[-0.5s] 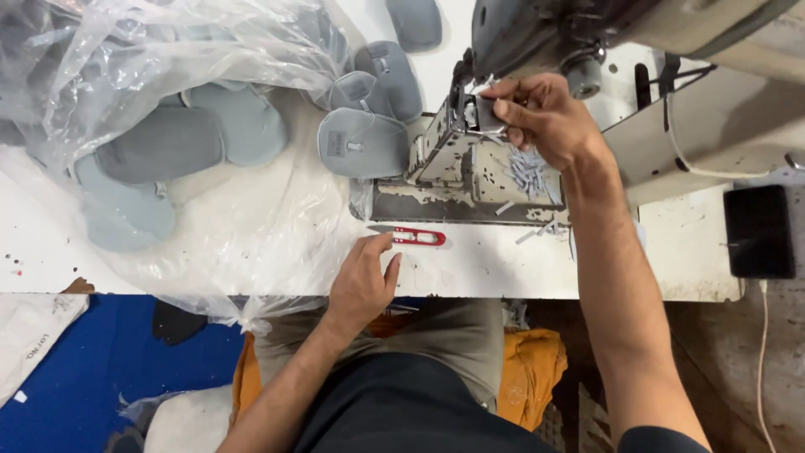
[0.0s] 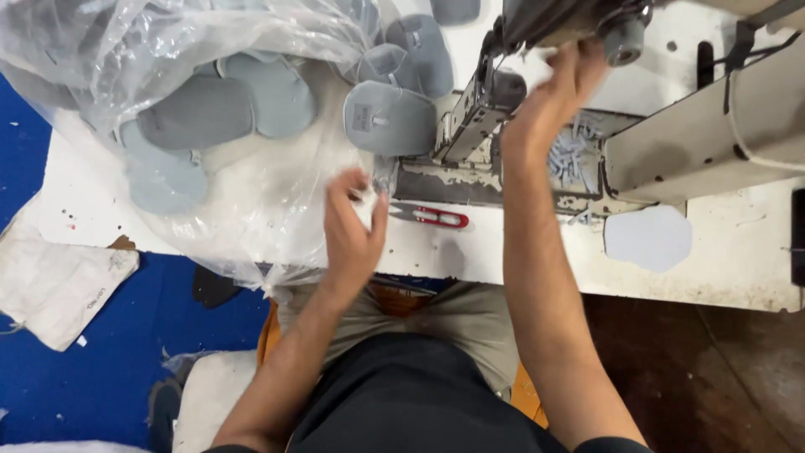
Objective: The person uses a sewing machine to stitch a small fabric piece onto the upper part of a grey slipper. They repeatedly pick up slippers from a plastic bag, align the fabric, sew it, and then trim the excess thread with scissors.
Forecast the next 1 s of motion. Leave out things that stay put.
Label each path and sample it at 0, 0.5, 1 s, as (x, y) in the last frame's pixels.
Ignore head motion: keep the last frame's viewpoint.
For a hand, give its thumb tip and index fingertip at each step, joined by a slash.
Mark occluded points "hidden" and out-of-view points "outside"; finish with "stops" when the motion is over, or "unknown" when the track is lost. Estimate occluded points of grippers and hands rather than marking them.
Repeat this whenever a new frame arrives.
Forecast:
grey fabric slipper upper: (390, 120) (422, 152) (506, 94)
left hand: (386, 196)/(360, 170) (394, 136)/(392, 119) (479, 67)/(476, 70)
right hand: (576, 53)/(573, 46) (484, 169)/(475, 145) (554, 90)/(551, 77)

